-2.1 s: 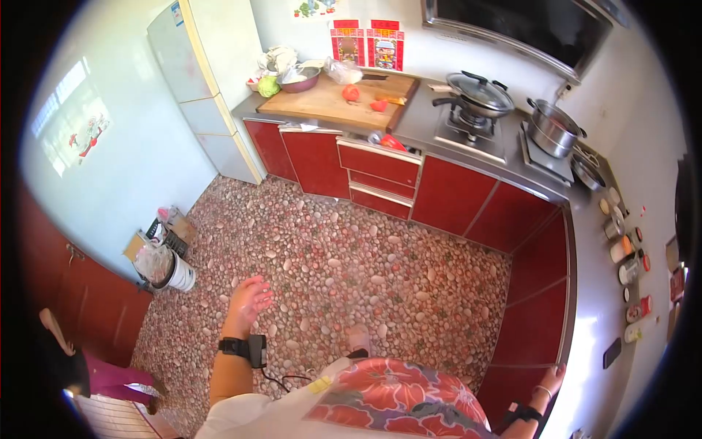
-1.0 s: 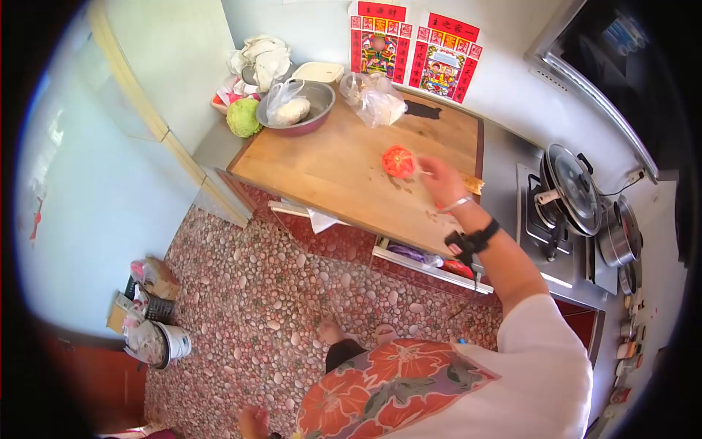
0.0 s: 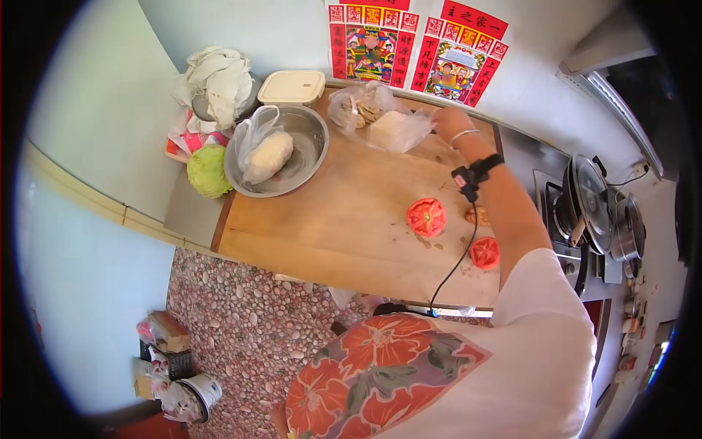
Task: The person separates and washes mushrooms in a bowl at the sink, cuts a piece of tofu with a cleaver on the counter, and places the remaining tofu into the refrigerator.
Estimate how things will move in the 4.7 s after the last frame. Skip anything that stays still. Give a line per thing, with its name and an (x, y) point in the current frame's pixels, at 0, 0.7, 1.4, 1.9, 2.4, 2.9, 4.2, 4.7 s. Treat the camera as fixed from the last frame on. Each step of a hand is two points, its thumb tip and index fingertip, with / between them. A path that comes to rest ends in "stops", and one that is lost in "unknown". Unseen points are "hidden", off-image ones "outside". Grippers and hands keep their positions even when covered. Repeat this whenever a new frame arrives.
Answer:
tofu block in plastic bag: (399, 131) (480, 159) (492, 157) stops
clear plastic mushroom bag: (358, 108) (358, 108) (375, 105) (371, 118) (403, 118) stops
main oyster mushroom cluster: (362, 111) (362, 111) (354, 109) (351, 129) (423, 117) (519, 104) (425, 392) outside
left hand: (284, 401)/(286, 404) (273, 383)/(274, 382) (319, 432)/(317, 431) (316, 413)/(317, 414) (306, 401)/(307, 402) (280, 382)/(279, 382) (445, 403)/(396, 390) outside
right hand: (436, 124)/(434, 124) (508, 122)/(504, 118) (366, 122)/(362, 111) (361, 126)/(357, 115) (435, 116)/(436, 108) (513, 118)/(505, 109) (425, 388)/(415, 382) outside

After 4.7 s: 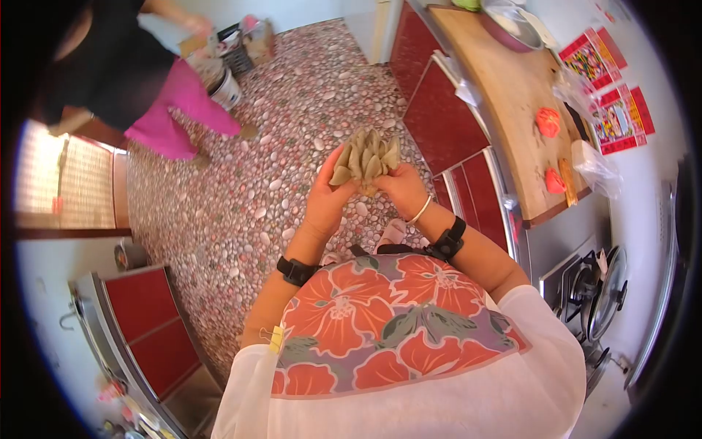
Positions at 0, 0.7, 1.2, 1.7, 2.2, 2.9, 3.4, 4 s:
main oyster mushroom cluster: (364, 160) (239, 222) (219, 215) (229, 200) (272, 165) (218, 342) outside outside
small oyster mushroom cluster: hidden hidden (275, 199) (504, 102) (617, 94) hidden hidden hidden
left hand: (358, 180)/(343, 146) (241, 233)/(227, 208) (225, 222)/(231, 205) (231, 212)/(238, 198) (271, 188)/(270, 168) (229, 341)/(223, 327) outside outside
right hand: (368, 178)/(362, 165) (257, 236)/(250, 223) (263, 218)/(261, 201) (484, 103)/(485, 102) (607, 87)/(611, 98) (431, 77)/(421, 74) (215, 293)/(215, 290) (152, 315)/(152, 314)

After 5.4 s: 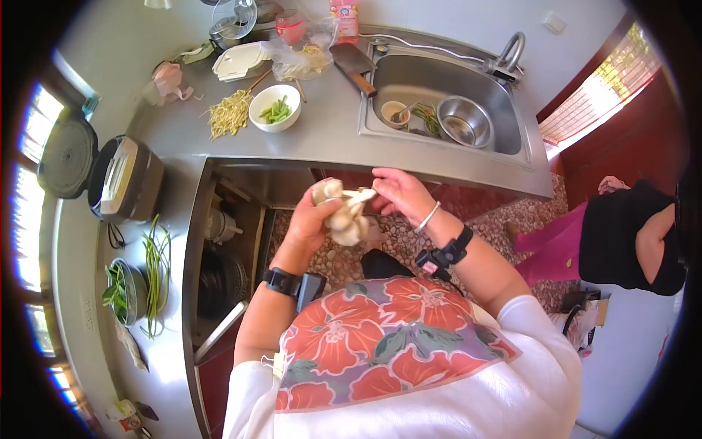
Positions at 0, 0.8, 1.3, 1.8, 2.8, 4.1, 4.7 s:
main oyster mushroom cluster: (344, 212) (333, 107) (339, 112) (338, 111) (341, 116) (338, 109) (314, 113)
cleaver with wooden handle: (352, 65) (357, 58) (358, 94) (352, 116) (363, 122) (368, 78) (344, 72)
left hand: (341, 201)/(335, 181) (342, 125)/(316, 98) (343, 129)/(325, 99) (343, 127)/(326, 100) (340, 129)/(326, 102) (335, 117)/(333, 104) (322, 120)/(319, 111)
right hand: (376, 184)/(374, 174) (365, 79)/(365, 68) (374, 131)/(379, 124) (379, 148)/(383, 142) (394, 154)/(399, 152) (387, 102)/(388, 93) (344, 108)/(347, 107)

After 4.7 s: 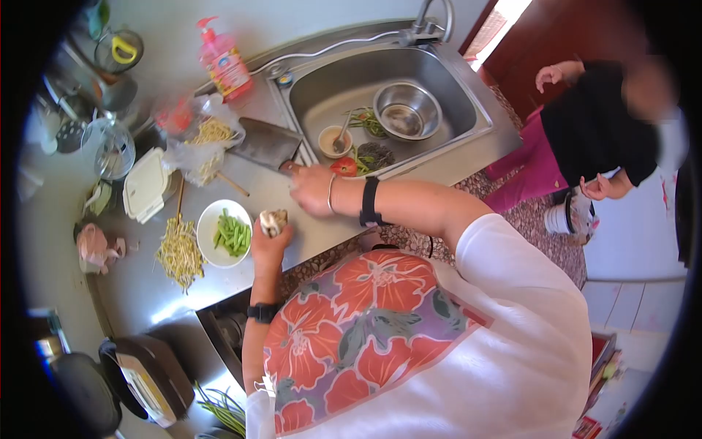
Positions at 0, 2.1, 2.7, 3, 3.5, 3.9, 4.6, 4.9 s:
main oyster mushroom cluster: (273, 223) (432, 75) hidden hidden hidden (407, 90) hidden hidden
left hand: (288, 226)/(275, 214) (447, 66)/(442, 65) (422, 57)/(433, 61) (413, 67)/(422, 67) (423, 58)/(434, 55) (413, 88)/(415, 90) (401, 82)/(410, 86) (411, 78)/(422, 82)
right hand: (302, 200)/(304, 195) (434, 56)/(418, 69) (426, 56)/(413, 61) (411, 60)/(401, 65) (411, 64)/(403, 66) (418, 77)/(413, 83) stops

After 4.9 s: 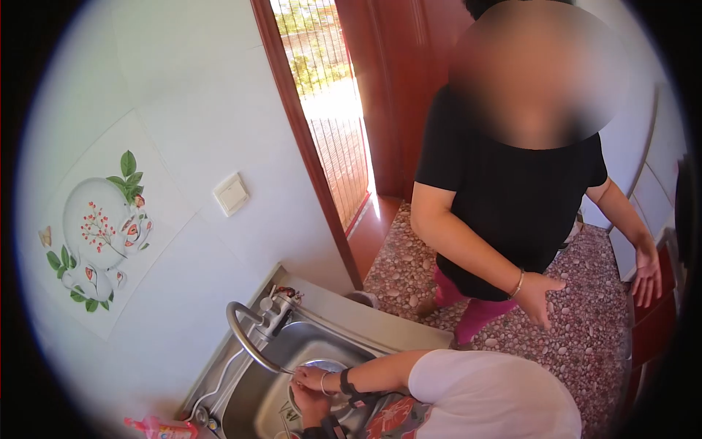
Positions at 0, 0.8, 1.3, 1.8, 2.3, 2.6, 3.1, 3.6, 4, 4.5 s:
main oyster mushroom cluster: hidden hidden (321, 394) (318, 394) (314, 394) (330, 394) (329, 397) (330, 411) (307, 419) hidden
stainless steel bowl: (324, 386) (324, 386) (298, 400) (299, 394) (301, 387) (308, 395) (304, 403) (309, 405) (299, 415) (277, 432)
left hand: (296, 380)/(309, 373) (290, 367)/(296, 361) (290, 401)/(297, 403) (315, 408)/(318, 407) (313, 405)/(314, 402) (320, 413)/(323, 409) (315, 419)/(314, 413) (315, 423)/(312, 420) (302, 431)/(297, 425) (270, 437)/(245, 428)
right hand: (297, 376)/(296, 378) (284, 365)/(286, 371) (321, 375)/(321, 370) (333, 386)/(331, 376) (333, 404)/(306, 398) (346, 391)/(331, 388) (307, 385)/(299, 375) (330, 427)/(323, 416) (308, 436)/(299, 420) outside/(256, 431)

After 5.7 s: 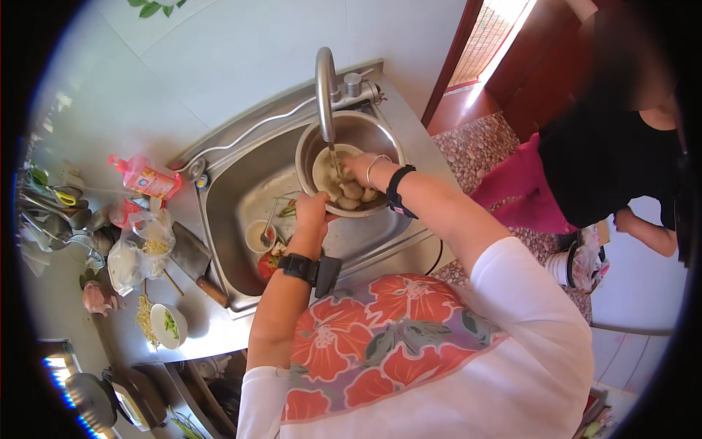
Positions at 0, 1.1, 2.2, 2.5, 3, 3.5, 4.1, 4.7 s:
main oyster mushroom cluster: (348, 181) (347, 199) (346, 199) (346, 199) (346, 199) (346, 199) (348, 193) (347, 203)
stainless steel bowl: (350, 164) (343, 184) (348, 190) stops
left hand: (327, 195)/(323, 188) (327, 209)/(327, 208) (335, 184)/(331, 162) (249, 142)/(236, 123) (314, 213)/(313, 206) (342, 227)/(340, 224) (357, 216)/(358, 218) (345, 210)/(345, 197)
right hand: (360, 183)/(349, 164) (325, 169)/(326, 174) (386, 216)/(386, 214) (382, 230)/(382, 220) (400, 223)/(402, 217) (404, 227)/(410, 226) (405, 220)/(406, 216) (406, 221)/(406, 217)

